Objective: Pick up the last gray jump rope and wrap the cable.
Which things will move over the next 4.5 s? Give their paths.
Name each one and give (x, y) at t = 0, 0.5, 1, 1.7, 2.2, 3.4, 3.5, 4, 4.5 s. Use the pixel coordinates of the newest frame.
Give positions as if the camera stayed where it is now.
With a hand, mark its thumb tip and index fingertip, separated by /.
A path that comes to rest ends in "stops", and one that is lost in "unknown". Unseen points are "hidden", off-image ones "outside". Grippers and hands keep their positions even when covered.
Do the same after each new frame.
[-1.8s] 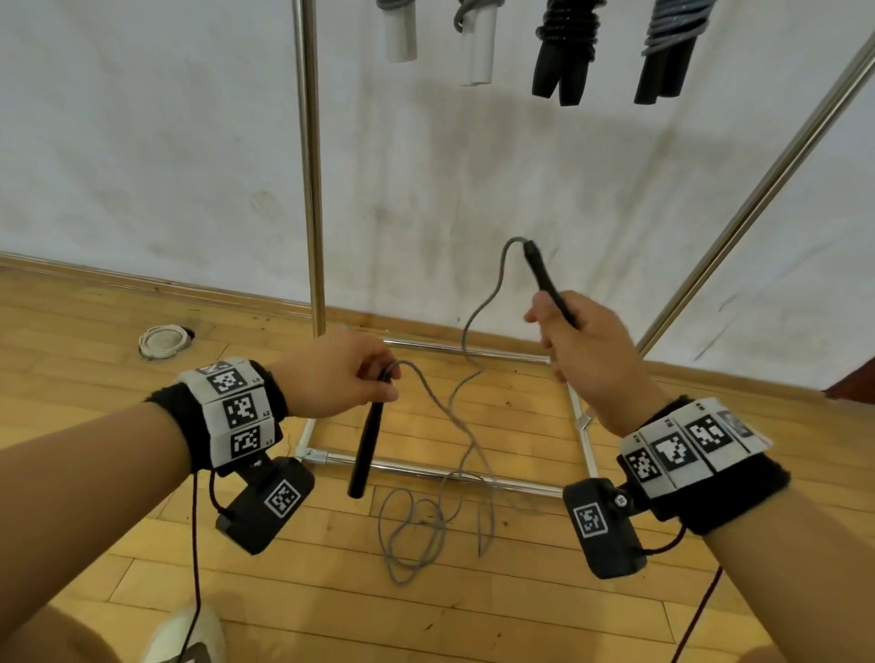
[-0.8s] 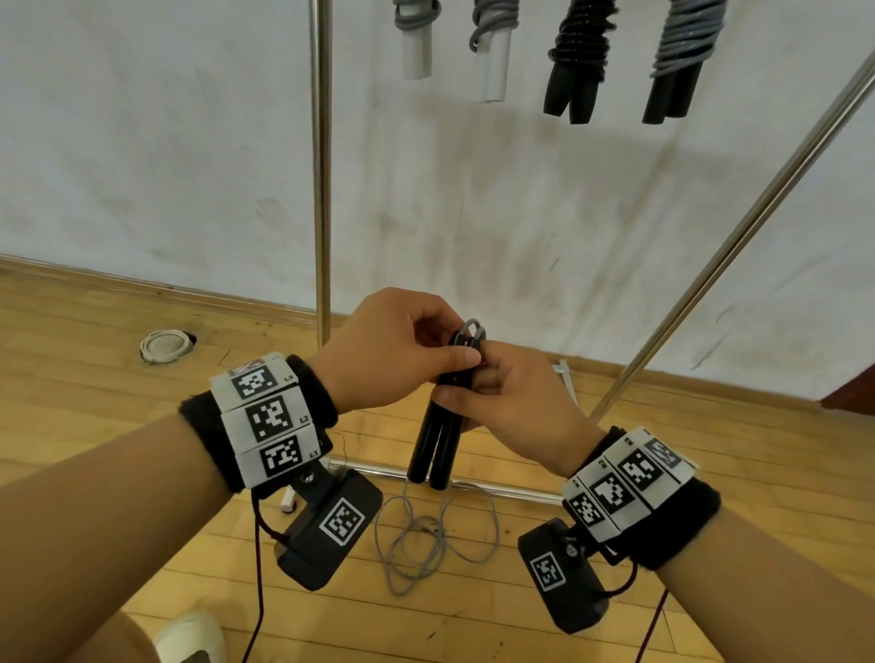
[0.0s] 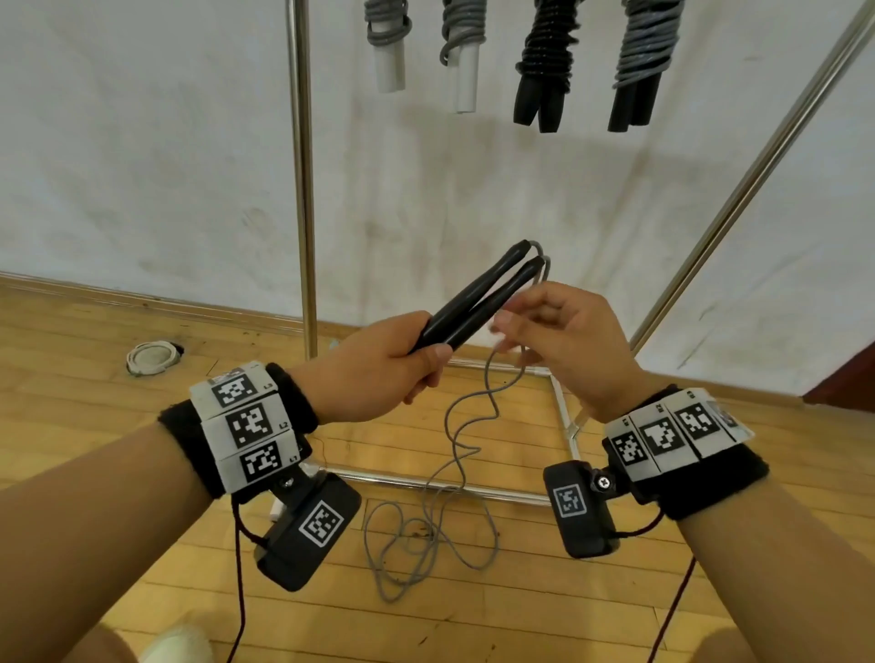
gray jump rope with black handles: (472, 306) (455, 290) (430, 277) (459, 290) (459, 289) (452, 467) (447, 449) (423, 334) (440, 343)
left hand: (449, 344)/(442, 361) (427, 325)/(425, 342) (411, 302)/(411, 323) (431, 333)/(442, 337) (450, 313)/(433, 348) (433, 475)/(404, 476) (432, 457)/(405, 460) (402, 355)/(400, 375) (424, 366)/(415, 387)
right hand: (497, 317)/(501, 313) (519, 305)/(518, 343) (490, 325)/(471, 320) (450, 332)/(453, 348) (433, 350)/(438, 365) (423, 419)/(460, 444) (416, 405)/(452, 435) (417, 360)/(399, 376) (441, 402)/(436, 428)

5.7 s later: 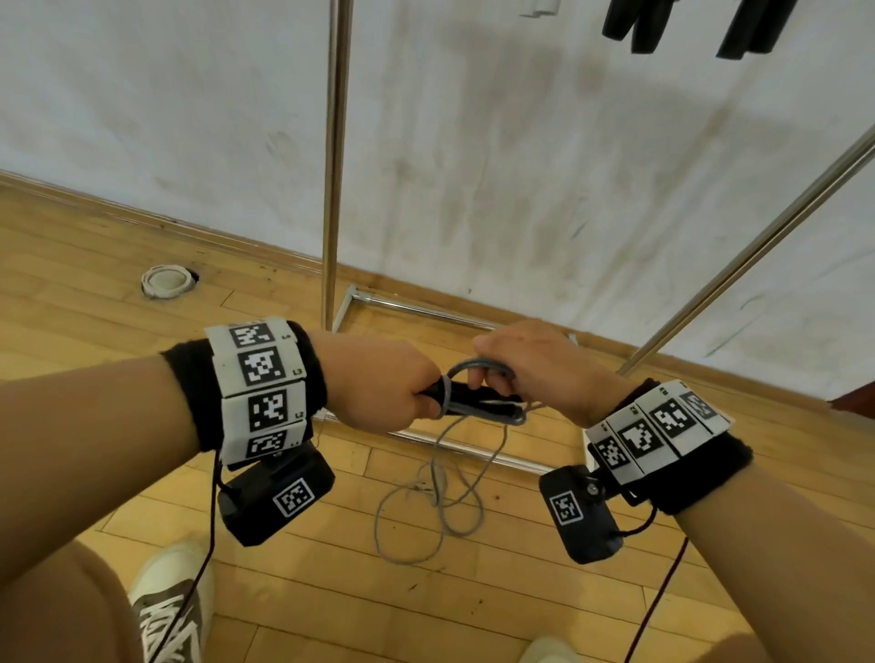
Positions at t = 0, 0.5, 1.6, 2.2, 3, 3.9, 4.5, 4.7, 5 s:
gray jump rope with black handles: (462, 401) (471, 303) (483, 427) (461, 363) (497, 338) (476, 420) (470, 314) (485, 315) (499, 318)
left hand: (440, 404)/(412, 413) (456, 322)/(442, 339) (460, 427)/(434, 433) (442, 370)/(418, 381) (481, 344)/(481, 367) (456, 423)/(432, 428) (453, 323)/(437, 338) (463, 323)/(450, 338) (474, 329)/(464, 345)
right hand: (472, 335)/(473, 386) (470, 316)/(469, 347) (469, 390)/(488, 403) (484, 351)/(473, 369) (492, 374)/(479, 393) (496, 350)/(507, 404) (501, 345)/(482, 335) (500, 347)/(485, 350) (506, 352)/(490, 379)

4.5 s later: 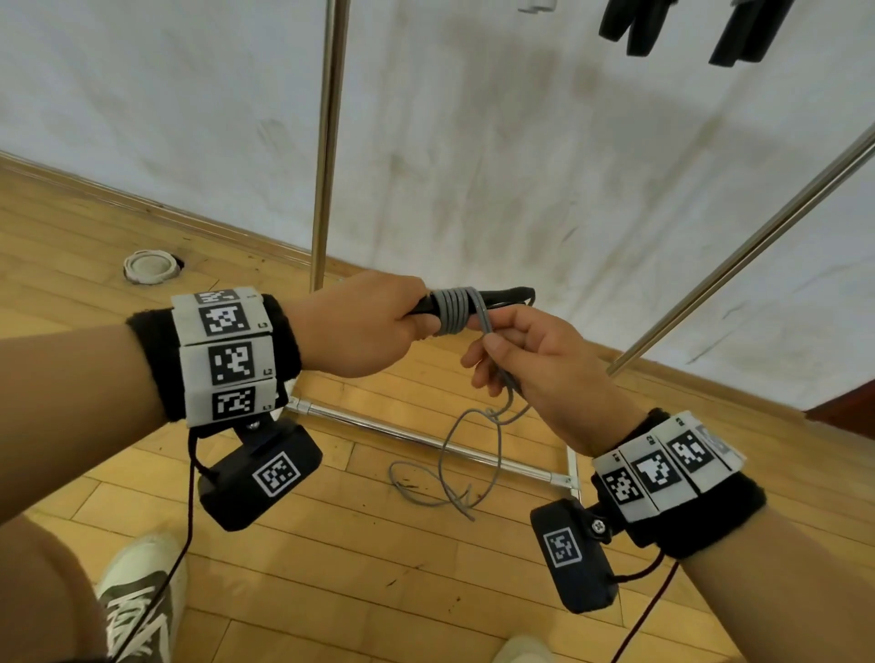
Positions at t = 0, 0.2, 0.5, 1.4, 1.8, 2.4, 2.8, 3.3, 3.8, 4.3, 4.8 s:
gray jump rope with black handles: (457, 308) (472, 309) (485, 312) (458, 397) (472, 329) (485, 329) (483, 402) (466, 401) (472, 316) (482, 352) (467, 409)
left hand: (439, 316)/(422, 331) (449, 316)/(436, 331) (459, 322)/(449, 338) (438, 404)/(418, 407) (448, 332)/(434, 349) (455, 335)/(454, 352) (450, 403)/(436, 419) (438, 405)/(414, 409) (443, 322)/(423, 337) (448, 357)/(438, 373) (433, 412)/(412, 419)
right hand: (487, 340)/(468, 329) (486, 341)/(470, 344) (491, 346)/(474, 373) (501, 370)/(501, 390) (502, 342)/(503, 359) (509, 361)/(491, 388) (512, 418)/(489, 432) (497, 361)/(513, 391) (509, 345)/(481, 373) (494, 406)/(473, 401) (499, 397)/(508, 409)

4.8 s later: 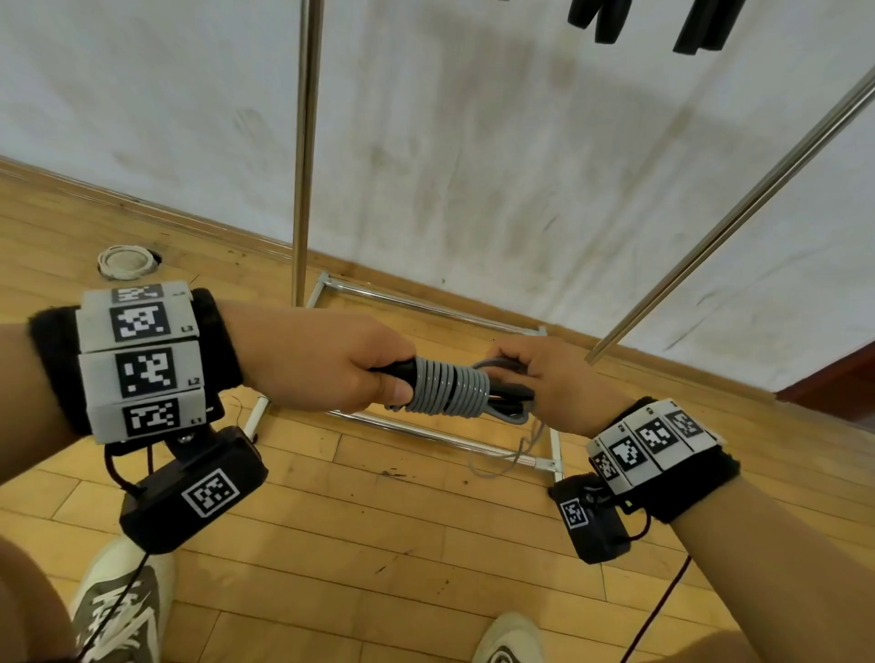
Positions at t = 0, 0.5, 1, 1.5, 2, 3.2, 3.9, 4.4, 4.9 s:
gray jump rope with black handles: (448, 388) (434, 367) (437, 284) (450, 318) (439, 386) (444, 291) (448, 375) (435, 354) (443, 298)
left hand: (415, 390)/(394, 397) (405, 370)/(381, 374) (398, 289)/(383, 304) (410, 322)/(409, 342) (398, 389)/(377, 396) (402, 300)/(399, 317) (406, 375)/(385, 381) (400, 362)/(380, 363) (409, 308)/(393, 321)
right hand: (480, 378)/(488, 389) (482, 324)/(480, 354) (491, 323)/(472, 324) (479, 349)/(464, 359) (479, 373)/(504, 395) (474, 333)/(453, 354) (477, 364)/(474, 367) (494, 326)/(491, 346) (481, 327)/(472, 336)

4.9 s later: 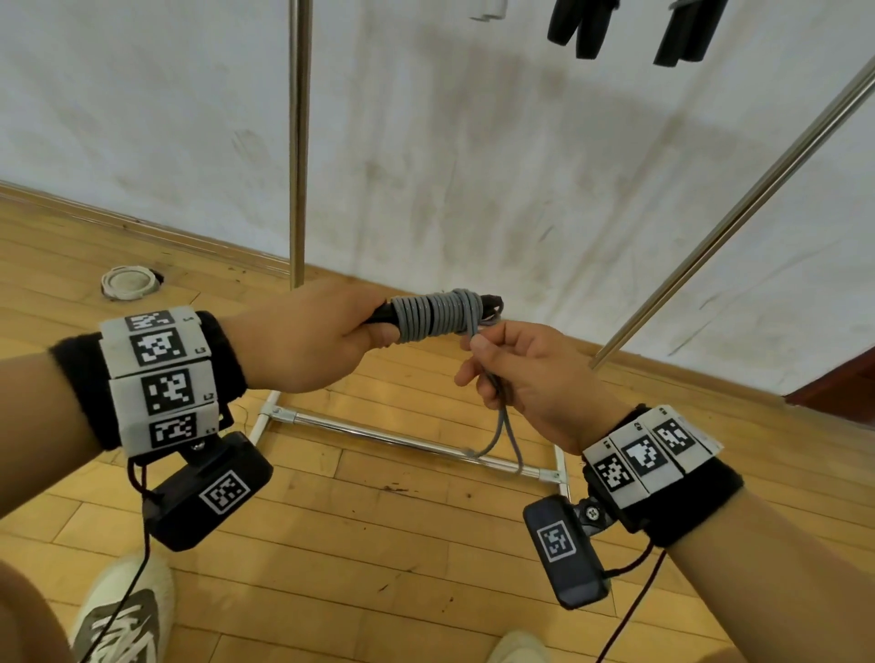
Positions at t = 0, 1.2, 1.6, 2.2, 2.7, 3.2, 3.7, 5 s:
gray jump rope with black handles: (432, 314) (449, 406) (434, 388) (441, 300) (449, 292) (442, 324) (447, 324) (427, 303)
left hand: (398, 325)/(382, 339) (408, 408)/(390, 417) (401, 395)/(381, 398) (408, 310)/(395, 331) (412, 309)/(406, 329) (438, 289)/(410, 361) (457, 288)/(450, 327) (467, 302)/(436, 305)
right hand: (472, 342)/(463, 352) (461, 384)/(483, 391) (473, 355)/(475, 362) (470, 327)/(478, 315) (476, 330)/(475, 326) (459, 353)/(465, 287) (424, 349)/(441, 318) (472, 303)/(477, 300)

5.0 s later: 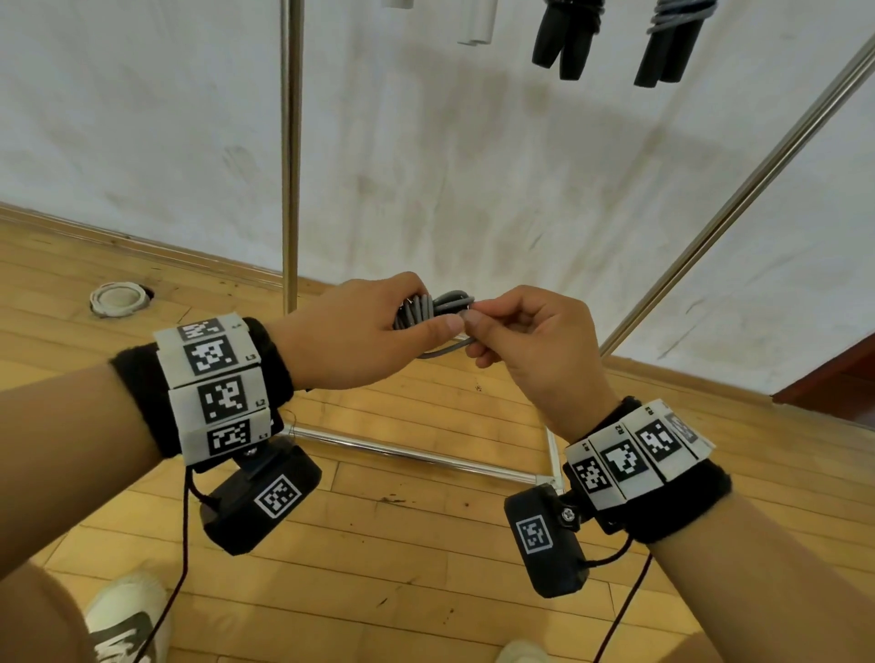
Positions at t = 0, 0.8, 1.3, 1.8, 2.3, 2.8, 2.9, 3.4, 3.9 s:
gray jump rope with black handles: (424, 317) (418, 328) (421, 336) (422, 356) (415, 340) (422, 322) (420, 316) (406, 362) (450, 312)
left hand: (463, 317)/(432, 319) (445, 322)/(432, 334) (461, 345)/(440, 349) (460, 363)/(428, 352) (443, 365)/(430, 343) (455, 297)/(434, 342) (447, 306)/(433, 340) (441, 327)/(450, 338) (516, 212)/(521, 218)
right hand: (467, 316)/(472, 313) (455, 336)/(448, 313) (461, 342)/(469, 329) (452, 342)/(447, 338) (487, 299)/(480, 307) (494, 286)/(487, 284) (497, 284)/(490, 282) (503, 269)/(499, 267) (540, 234)/(564, 219)

